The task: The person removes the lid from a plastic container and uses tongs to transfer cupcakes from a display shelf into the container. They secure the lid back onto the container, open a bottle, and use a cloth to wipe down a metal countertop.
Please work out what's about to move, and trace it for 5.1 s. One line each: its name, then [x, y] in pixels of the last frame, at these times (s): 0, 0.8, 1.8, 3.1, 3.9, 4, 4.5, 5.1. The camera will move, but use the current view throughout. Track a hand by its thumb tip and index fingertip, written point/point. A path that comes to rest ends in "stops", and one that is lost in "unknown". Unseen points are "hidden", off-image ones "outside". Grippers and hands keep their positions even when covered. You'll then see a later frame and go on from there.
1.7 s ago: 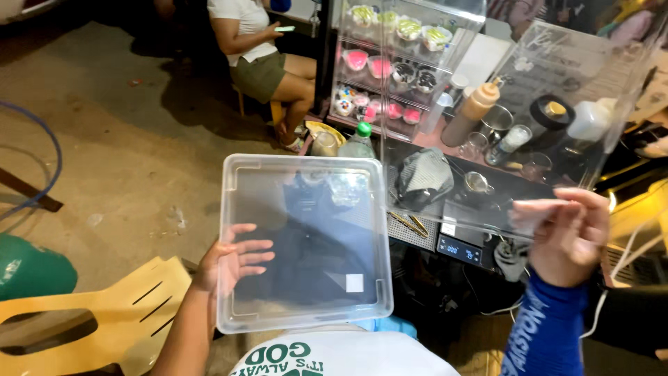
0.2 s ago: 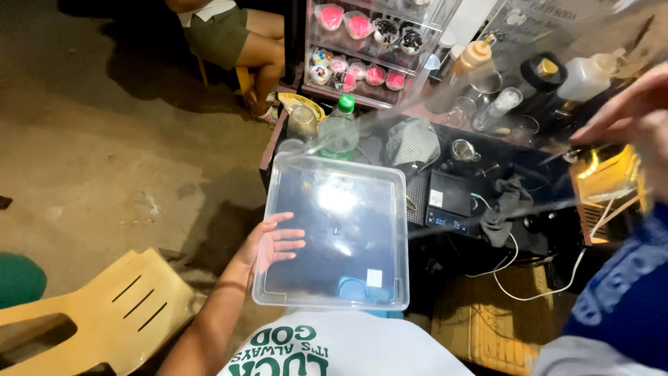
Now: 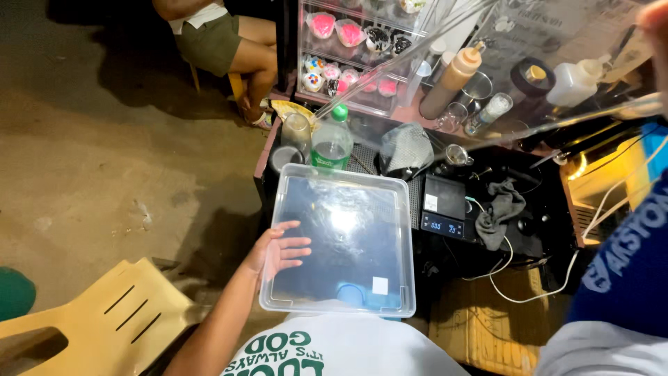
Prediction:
clear square plastic container: [339, 240] [343, 246] [341, 243] [351, 225] [351, 230] [350, 230] [346, 250] [382, 258]
clear acrylic display case door: [456, 107] [380, 46] [374, 27] [386, 27] [378, 29] [375, 26] [359, 30] [359, 30]
left hand: [280, 230]/[297, 223] [284, 232]/[301, 224] [282, 231]/[299, 223] [286, 228]/[304, 220] [286, 233]/[303, 223] [286, 233]/[303, 223] [281, 239]/[300, 228] [317, 234]/[336, 225]

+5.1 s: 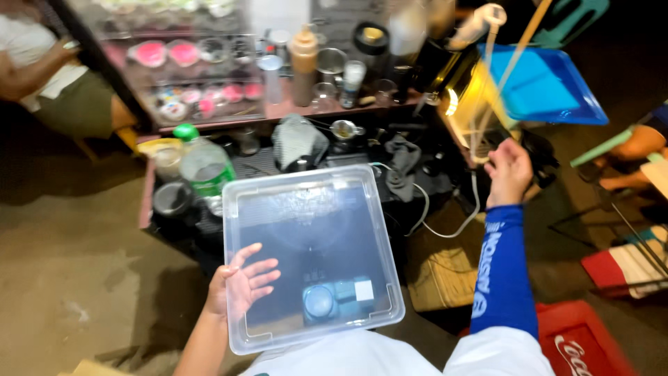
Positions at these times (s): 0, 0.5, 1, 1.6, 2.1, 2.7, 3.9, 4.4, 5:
clear square plastic container: [310, 258] [392, 226] [436, 215] [470, 231] [458, 267] [588, 345] outside outside outside
blue square plastic lid: [541, 86] [541, 86] [610, 77] [548, 204] [476, 259] [623, 344] outside outside outside
left hand: [232, 267]/[257, 246] [328, 228]/[340, 215] [383, 202]/[388, 197] [418, 199]/[426, 196] [403, 221]/[419, 231] [506, 273]/[502, 280] [659, 316]/[631, 329] outside outside
right hand: [497, 152]/[505, 142] [573, 127]/[557, 137] [614, 128]/[616, 125] [510, 278]/[515, 265] [512, 338]/[545, 330] outside outside outside outside

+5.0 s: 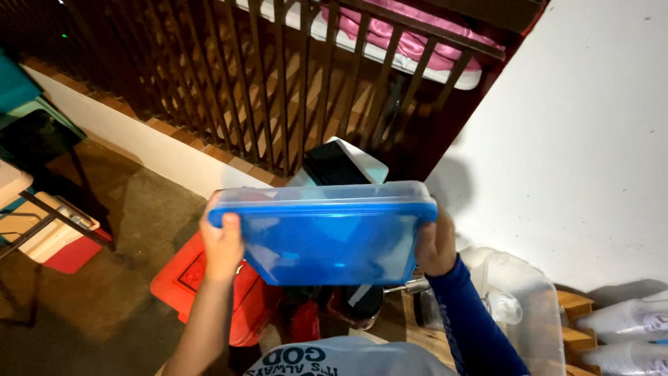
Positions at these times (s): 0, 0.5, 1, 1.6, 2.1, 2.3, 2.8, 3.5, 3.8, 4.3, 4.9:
clear square plastic container: [324, 221] [328, 228] [365, 244] [353, 167] outside outside hidden hidden hidden hidden hidden
blue square plastic lid: [326, 242] [330, 253] [363, 264] [353, 162] outside outside hidden hidden hidden hidden hidden
left hand: [229, 216]/[240, 198] [211, 263]/[216, 215] [185, 274]/[234, 218] [272, 196]/[269, 178] [319, 240]/[333, 232] [303, 248]/[319, 242] [326, 225]/[365, 239] outside unknown
right hand: [425, 228]/[410, 201] [477, 250]/[441, 207] [502, 268]/[463, 228] [447, 236]/[432, 224] outside outside [357, 271]/[369, 237] outside outside unknown

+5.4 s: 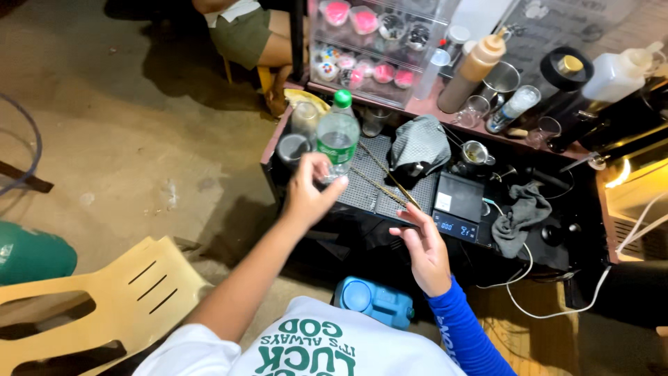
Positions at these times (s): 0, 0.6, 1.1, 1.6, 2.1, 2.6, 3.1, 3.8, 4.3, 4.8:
plastic soda bottle with green cap and label: [337, 138] [334, 138] [350, 258] [387, 306] [408, 274] [418, 256] [366, 259] hidden hidden hidden
left hand: [344, 182]/[324, 165] [349, 164]/[318, 125] [328, 288]/[378, 243] [370, 343]/[398, 286] [389, 309]/[405, 246] [360, 225]/[362, 206] [311, 248]/[313, 242] [286, 261]/[287, 256] [306, 216]/[326, 214] [353, 211]/[376, 218]
right hand: [409, 230]/[407, 206] [385, 235]/[383, 216] [388, 282]/[410, 236] [437, 312]/[445, 303] [434, 268]/[455, 270] [434, 259]/[445, 252] [388, 262]/[397, 265] [330, 224]/[329, 231] [313, 249]/[317, 216] [375, 227]/[380, 204]

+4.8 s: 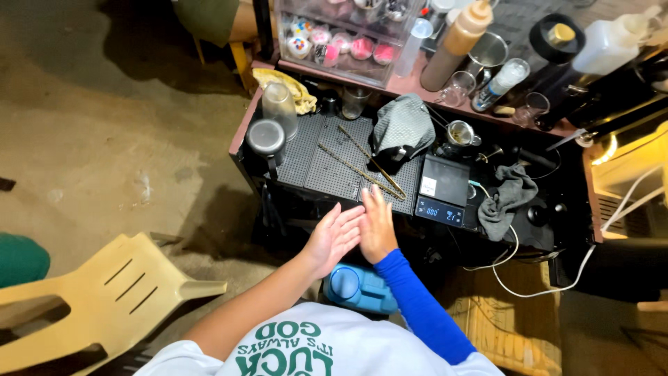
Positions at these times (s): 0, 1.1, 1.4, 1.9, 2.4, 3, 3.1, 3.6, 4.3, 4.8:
gold metal tongs: [365, 167] [458, 273] [502, 330] [496, 304] [426, 213] [363, 205] [363, 208] [390, 202] [410, 215] hidden
dark gray wiping cloth: [505, 201] [505, 201] [502, 200] [515, 211] [423, 205] [321, 168] [324, 170] [389, 211] [386, 164] [395, 160]
left hand: [336, 204]/[361, 207] [416, 221]/[415, 224] [480, 230]/[483, 216] [487, 194]/[488, 192] [411, 212]/[417, 207] [324, 157]/[324, 150] [326, 155]/[327, 147] [384, 188]/[386, 178] [376, 159]/[380, 152] [375, 167]/[380, 165]
right hand: [361, 218]/[364, 193] [439, 311]/[443, 312] [462, 361]/[470, 362] [467, 352]/[466, 342] [411, 263]/[405, 262] [376, 253]/[377, 259] [378, 256]/[379, 261] [396, 255]/[395, 258] [414, 258]/[419, 258] outside

